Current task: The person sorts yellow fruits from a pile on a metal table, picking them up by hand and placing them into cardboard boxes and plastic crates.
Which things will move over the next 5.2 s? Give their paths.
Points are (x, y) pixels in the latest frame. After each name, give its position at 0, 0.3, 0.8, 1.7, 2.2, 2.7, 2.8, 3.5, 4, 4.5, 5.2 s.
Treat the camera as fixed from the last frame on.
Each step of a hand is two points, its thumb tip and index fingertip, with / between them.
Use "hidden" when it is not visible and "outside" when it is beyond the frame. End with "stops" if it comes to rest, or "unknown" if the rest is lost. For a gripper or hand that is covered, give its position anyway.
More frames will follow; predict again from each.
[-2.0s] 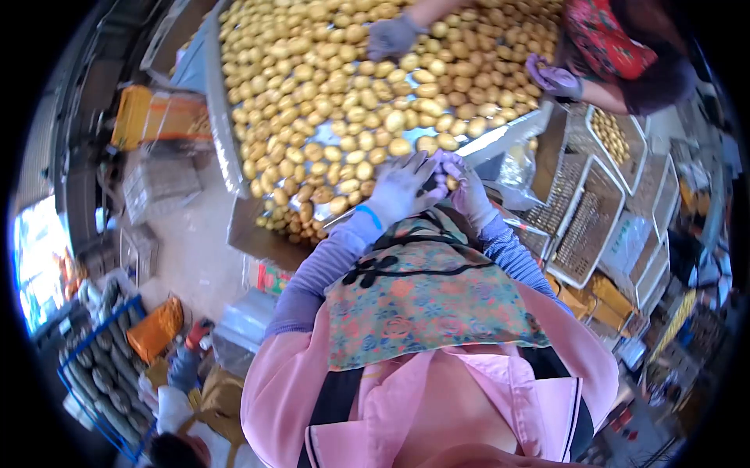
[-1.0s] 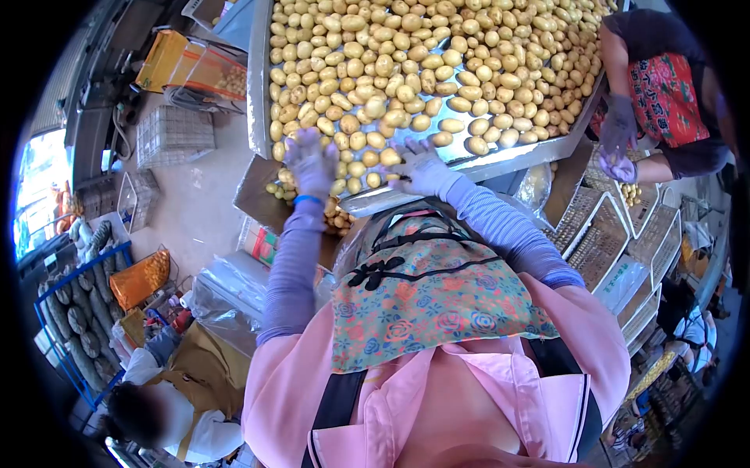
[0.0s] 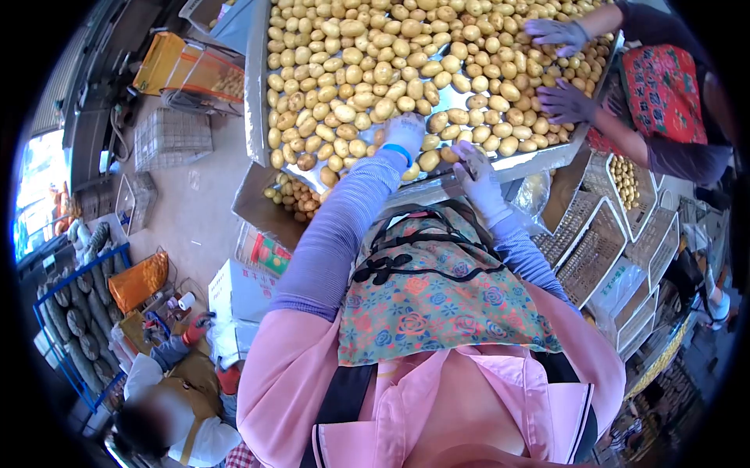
oval yellow-brown fruit: hidden hidden hidden hidden (475, 145) (481, 175) (476, 172) (459, 170) (484, 187) hidden hidden
small yellow fruit: hidden hidden hidden hidden hidden hidden (442, 123) (448, 149) (477, 164) hidden hidden
left hand: (413, 131)/(413, 122) (475, 172)/(478, 145) (505, 155)/(558, 57) (379, 114)/(367, 94) (397, 118)/(398, 99) (431, 125)/(435, 112) (443, 133)/(439, 113) (344, 144)/(343, 124) (380, 132)/(369, 117) (377, 130)/(356, 101) (396, 157)/(383, 128)
right hand: (455, 166)/(453, 145) (480, 177)/(482, 160) (509, 180)/(507, 165) (426, 112)/(427, 93) (469, 120)/(461, 121) (478, 157)/(466, 136) (479, 153)/(462, 130) (461, 145)/(443, 134) (492, 161)/(473, 149) (651, 213)/(643, 199) (428, 165)/(422, 139)

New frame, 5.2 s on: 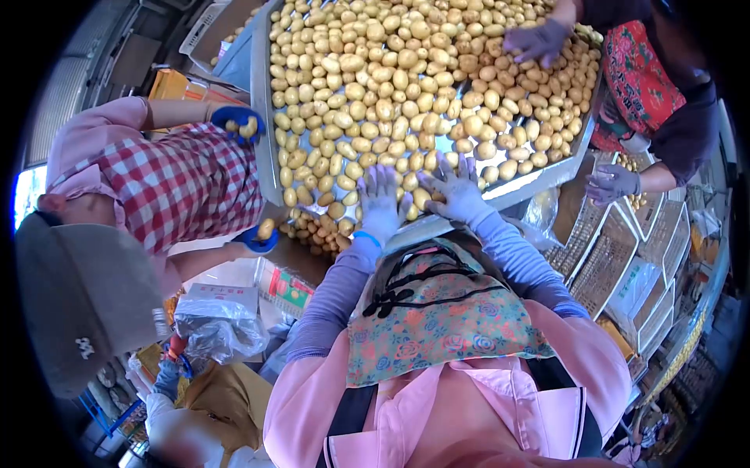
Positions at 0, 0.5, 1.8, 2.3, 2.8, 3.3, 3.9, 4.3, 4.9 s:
left hand: (402, 195)/(389, 168) (439, 153)/(404, 125) (496, 209)/(510, 179) (436, 195)/(430, 160) (500, 154)/(510, 142) (492, 161)/(494, 152) (526, 221)/(544, 194) (511, 237)/(531, 210) (426, 188)/(429, 162)
right hand: (432, 202)/(425, 176) (493, 166)/(490, 148) (596, 234)/(590, 217) (555, 170)/(555, 165) (552, 172)/(557, 159) (514, 132)/(515, 114) (523, 210)/(533, 186) (665, 272)/(663, 245) (511, 127)/(515, 108)

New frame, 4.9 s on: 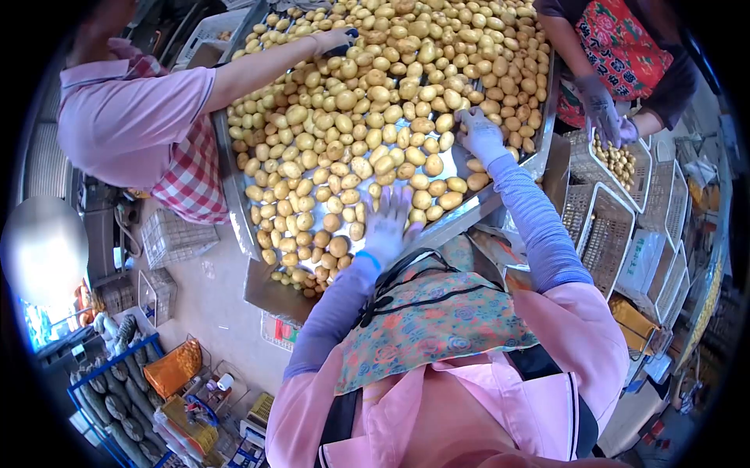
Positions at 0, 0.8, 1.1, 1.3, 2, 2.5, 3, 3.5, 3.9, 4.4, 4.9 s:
small yellow fruit: hidden (508, 140) (671, 188) hidden hidden hidden hidden hidden hidden hidden hidden
left hand: (392, 215)/(388, 187) (400, 211)/(389, 180) (342, 211)/(311, 195) (394, 218)/(373, 190) (353, 181)/(348, 162) (440, 200)/(436, 166) (366, 212)/(350, 195) (328, 207)/(307, 197) (325, 192)/(295, 179) (348, 244)/(334, 217) (330, 157)/(329, 152)
right hand: (462, 132)/(460, 113) (497, 142)/(500, 128) (664, 169)/(670, 170) (534, 149)/(543, 126) (417, 199)/(411, 190) (448, 180)/(437, 167) (558, 142)/(549, 129) (371, 237)/(351, 218) (371, 131)/(363, 111) (400, 183)/(386, 162) (381, 205)/(373, 195)

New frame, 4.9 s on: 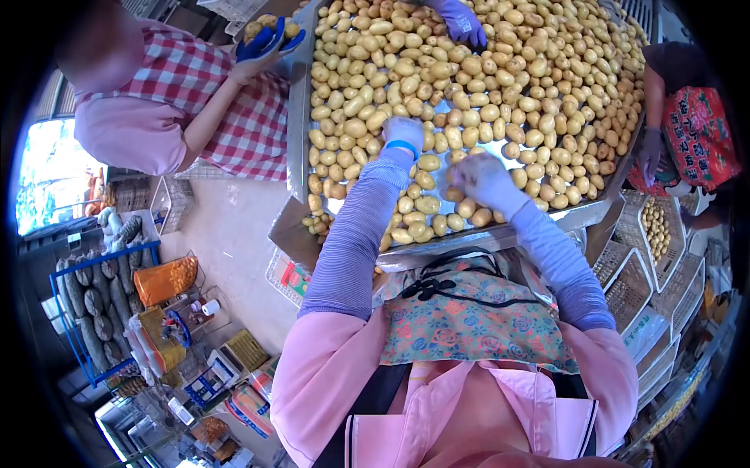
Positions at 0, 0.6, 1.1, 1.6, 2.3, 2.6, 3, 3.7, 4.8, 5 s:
handful of yellow fruits: hidden (486, 119) (513, 225) (516, 234) (575, 278) (517, 222) (506, 190) (484, 137) hidden hidden
left hand: (415, 129)/(414, 123) (425, 134)/(436, 123) (440, 135)/(457, 122) (495, 173)/(505, 156) (476, 209)/(475, 176) (410, 203)/(406, 170) (391, 185)/(374, 157) (427, 190)/(418, 158) (426, 209)/(419, 177) (388, 170)/(369, 144)
right hand: (454, 197)/(448, 183) (468, 123)/(471, 107) (516, 200)/(506, 191) (525, 212)/(511, 193) (577, 272)/(573, 263) (531, 221)/(535, 200) (463, 206)/(458, 199) (476, 140)/(487, 121) (449, 224)/(443, 201) (523, 183)/(527, 165)

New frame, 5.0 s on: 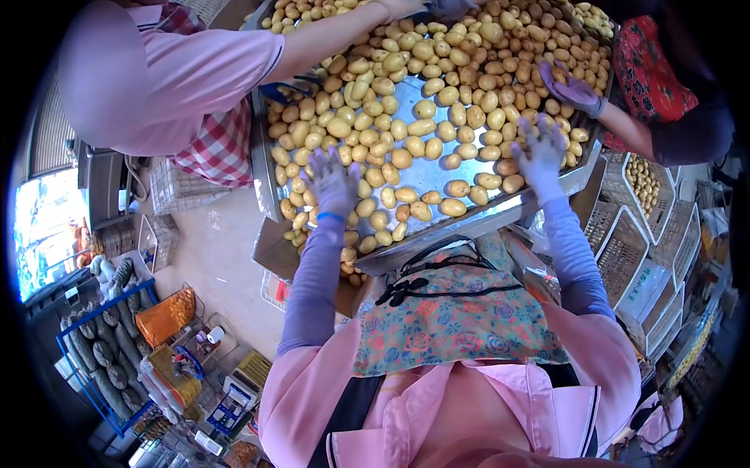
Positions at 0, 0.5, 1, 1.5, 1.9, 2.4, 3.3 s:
left hand: (355, 173)/(331, 151) (383, 218)/(376, 190) (366, 191)/(342, 163) (396, 210)/(386, 175) (403, 192)/(388, 161) (451, 136)/(455, 110) (378, 211)/(372, 181)
right hand: (495, 161)/(496, 142) (445, 202)/(436, 168) (454, 155)/(448, 141) (437, 199)/(426, 171) (429, 182)/(423, 177) (462, 145)/(455, 130) (655, 216)/(649, 199)

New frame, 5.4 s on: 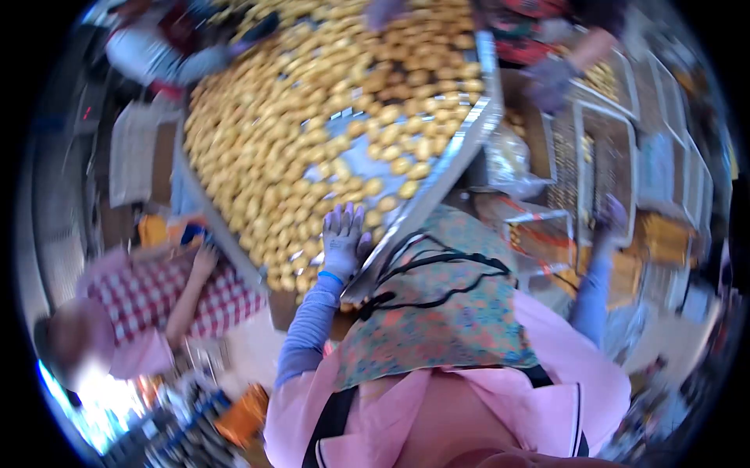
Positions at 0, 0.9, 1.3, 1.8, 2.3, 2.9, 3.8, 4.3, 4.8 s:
left hand: (368, 234)/(358, 205) (332, 240)/(306, 225) (337, 177)/(302, 168) (345, 211)/(310, 209) (322, 203)/(295, 197) (329, 220)/(299, 212) (378, 136)/(374, 113) (490, 178)/(481, 128) (360, 206)/(330, 193)
right hand: (610, 207)/(608, 195) (368, 218)/(348, 209) (365, 128)/(358, 103) (339, 127)/(342, 123) (595, 128)/(613, 124) (364, 212)/(345, 195) (413, 121)/(407, 105) (574, 107)/(550, 94) (363, 126)/(352, 112)

